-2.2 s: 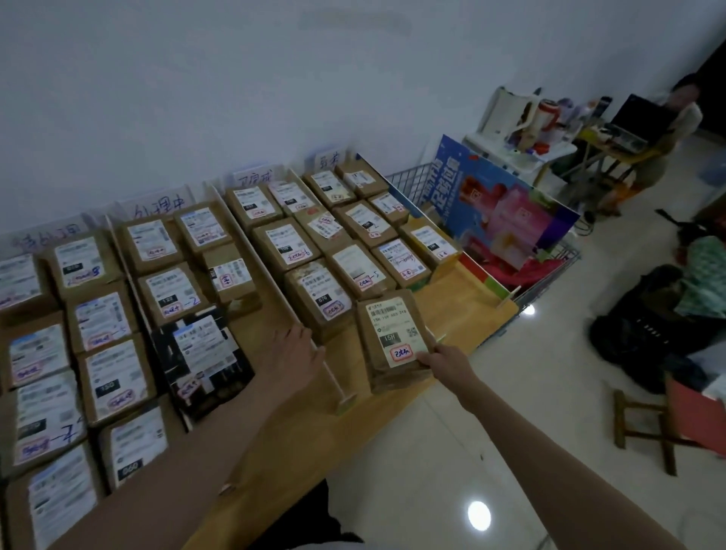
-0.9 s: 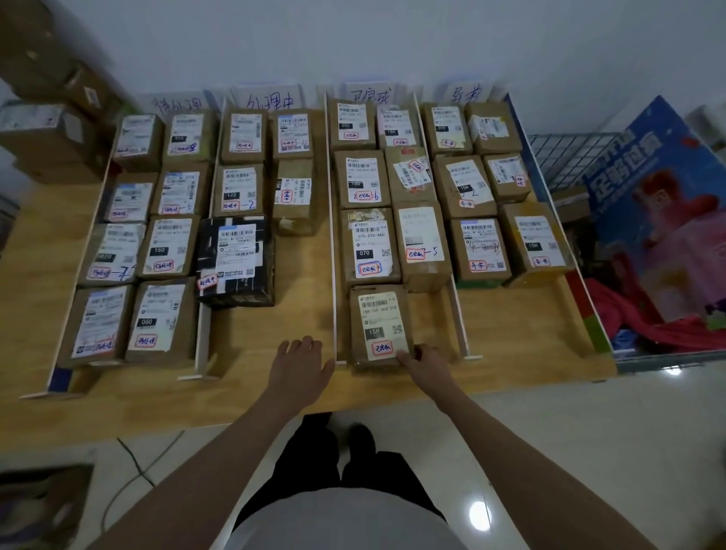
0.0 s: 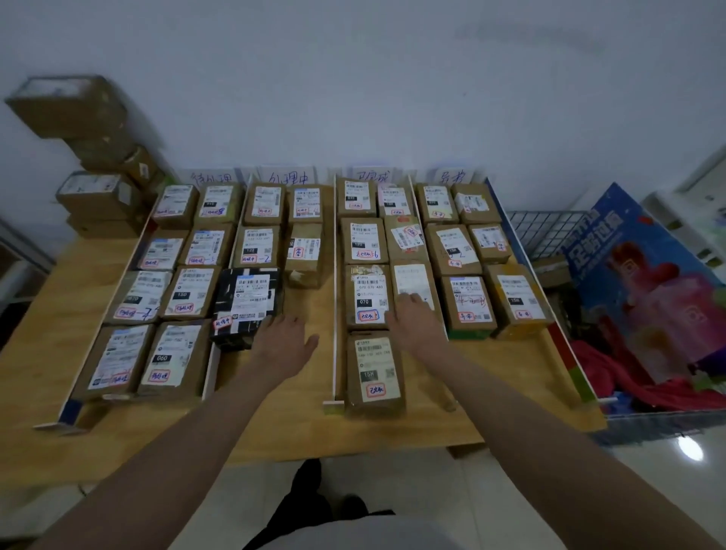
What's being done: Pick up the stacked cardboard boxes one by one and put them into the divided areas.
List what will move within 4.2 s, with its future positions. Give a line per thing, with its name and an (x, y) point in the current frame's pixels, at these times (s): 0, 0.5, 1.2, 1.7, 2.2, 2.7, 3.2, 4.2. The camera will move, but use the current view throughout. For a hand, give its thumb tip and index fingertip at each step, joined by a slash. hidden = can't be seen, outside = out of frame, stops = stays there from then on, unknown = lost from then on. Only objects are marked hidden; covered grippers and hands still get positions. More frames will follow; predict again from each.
large cardboard box marked 2-2: (68, 105) (68, 105) (68, 105) (68, 105) (68, 105) (66, 100) (33, 155) (82, 262)
left hand: (316, 333)/(299, 327) (202, 283)/(189, 275) outside outside outside (1, 84)/(5, 97) outside outside
right hand: (389, 310)/(397, 306) (278, 259)/(293, 234) (17, 305)/(49, 275) (39, 200)/(65, 187) (63, 101)/(84, 96) (63, 85)/(79, 83) (2, 130)/(42, 147) (50, 262)/(63, 279)

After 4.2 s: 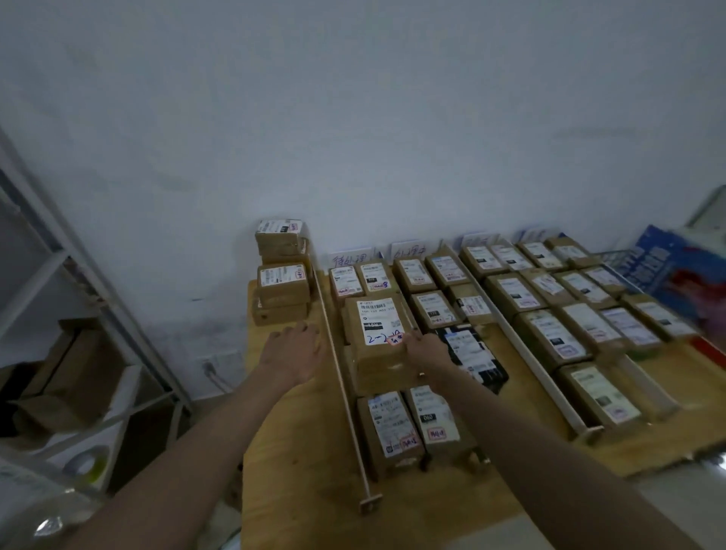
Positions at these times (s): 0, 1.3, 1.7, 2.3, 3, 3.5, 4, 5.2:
large cardboard box marked 2-2: (380, 336) outside outside outside (705, 379) (693, 380) (686, 377) (701, 363)
left hand: (326, 339)/(316, 334) (723, 411)/(691, 389) outside/(701, 377) (700, 372)/(676, 370) (706, 399)/(678, 399) (699, 403)/(686, 404) (695, 408)/(683, 408) (618, 366)/(583, 359)
right hand: (407, 333)/(406, 348) outside outside outside outside outside/(717, 392) (719, 384)/(709, 390) (656, 331)/(631, 314)

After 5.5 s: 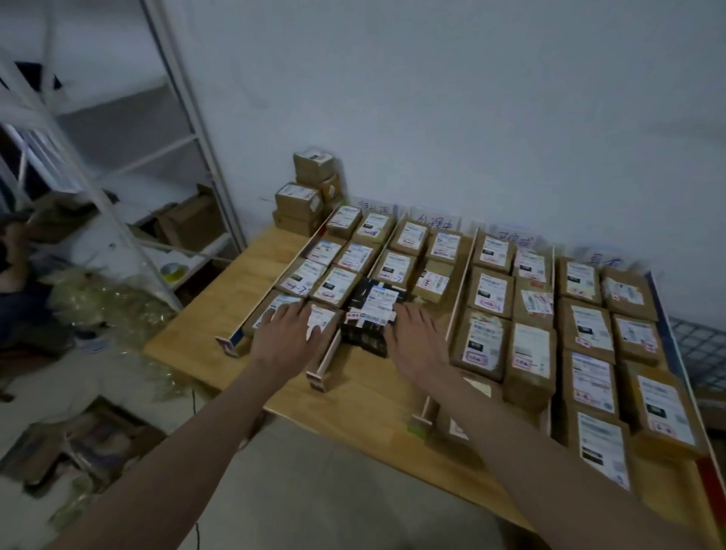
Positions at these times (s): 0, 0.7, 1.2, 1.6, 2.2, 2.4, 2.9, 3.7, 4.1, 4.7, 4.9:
small cardboard box with white label and red stamp: (298, 200) (298, 200) (298, 200) (298, 200) (298, 200) (300, 199) (283, 213) (297, 223) (329, 235) (405, 279) (424, 303)
left hand: (317, 324)/(308, 308) (250, 262)/(246, 254) (240, 230)/(237, 226) (253, 202)/(253, 199) (277, 194)/(274, 193) (280, 195)/(278, 192) (266, 193)/(262, 187) (260, 206)/(266, 200) (282, 224)/(287, 223) (336, 275)/(339, 267) (352, 297)/(354, 287)
right hand: (389, 321)/(395, 306) (307, 259)/(318, 248) (297, 228)/(309, 222) (291, 210)/(302, 213) (294, 198)/(303, 196) (296, 196)/(304, 193) (279, 204)/(292, 212) (287, 218)/(290, 227) (314, 230)/(320, 242) (396, 280)/(400, 288) (420, 304)/(423, 312)

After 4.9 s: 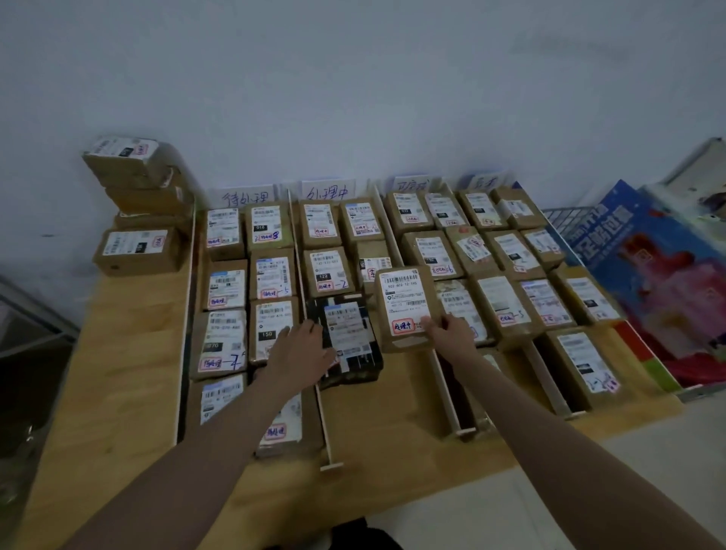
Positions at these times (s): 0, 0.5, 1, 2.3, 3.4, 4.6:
small cardboard box with white label and red stamp: (406, 306) (402, 331) (394, 326) hidden hidden hidden
small taped cardboard box with 070 label: (127, 161) (127, 161) (127, 161) (127, 161) (126, 158) (133, 233)
left hand: (335, 346)/(322, 328) (350, 362)/(340, 338) (349, 358)/(339, 331) (86, 256)/(62, 238) (90, 147)/(79, 141) (71, 228)/(73, 217)
right hand: (423, 318)/(424, 323) (418, 335)/(423, 344) (410, 334)/(416, 340) (187, 228)/(203, 206) (139, 146)/(149, 145) (134, 227)/(148, 241)

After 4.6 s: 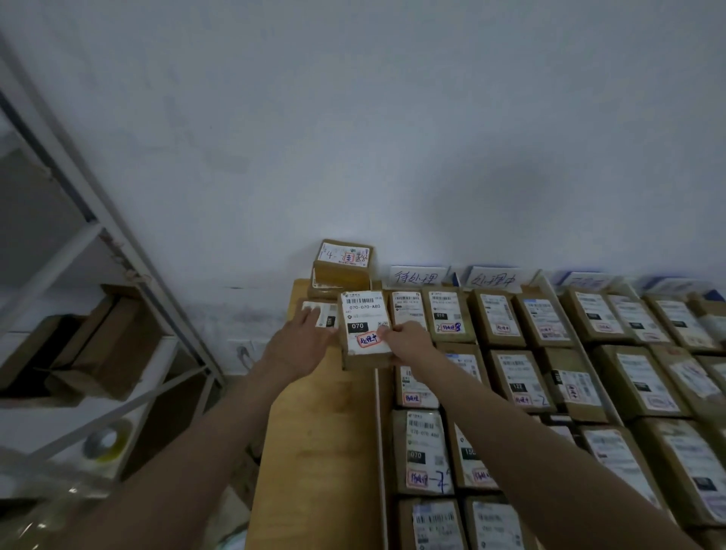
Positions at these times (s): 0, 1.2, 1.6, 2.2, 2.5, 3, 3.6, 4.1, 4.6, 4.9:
small taped cardboard box with 070 label: (366, 328) (582, 441) (637, 526) outside outside outside outside stops
left hand: (333, 326)/(325, 309) (514, 438)/(484, 401) (554, 534)/(517, 493) outside outside/(533, 543) outside/(512, 526) (533, 540)/(495, 499) (419, 486)/(382, 450) (307, 415)/(286, 391) (297, 368)/(282, 351)
right hand: (378, 327)/(382, 339) (608, 452)/(600, 458) (664, 537)/(652, 546) outside outside outside outside/(661, 544) (561, 470)/(555, 432) (410, 414)/(417, 396) (369, 370)/(374, 355)

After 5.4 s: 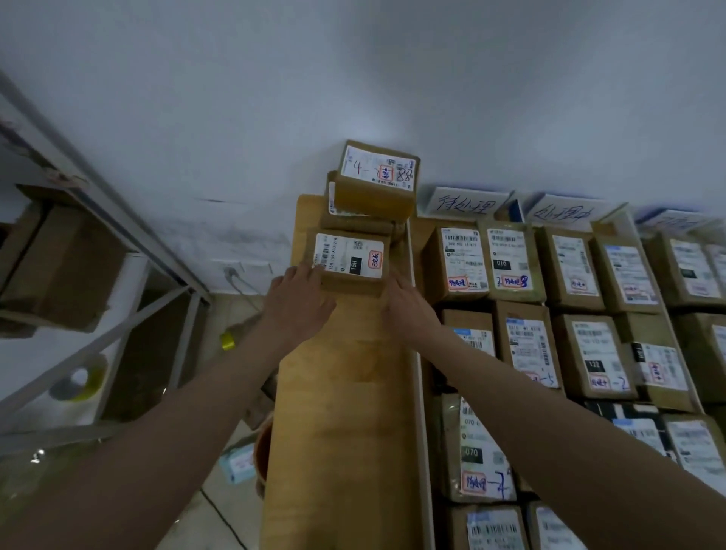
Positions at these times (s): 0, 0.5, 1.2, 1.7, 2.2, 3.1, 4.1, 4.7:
small cardboard box with 15H label: (349, 262) (332, 305) (346, 313) (438, 317) (559, 399) outside outside outside
left hand: (333, 296)/(320, 265) (321, 294)/(310, 266) (322, 305)/(319, 301) (377, 336)/(359, 302) (513, 457)/(477, 401) outside outside outside
right hand: (388, 308)/(382, 269) (356, 320)/(353, 301) (360, 332)/(362, 333) (467, 356)/(465, 353) (626, 468)/(603, 457) outside outside outside

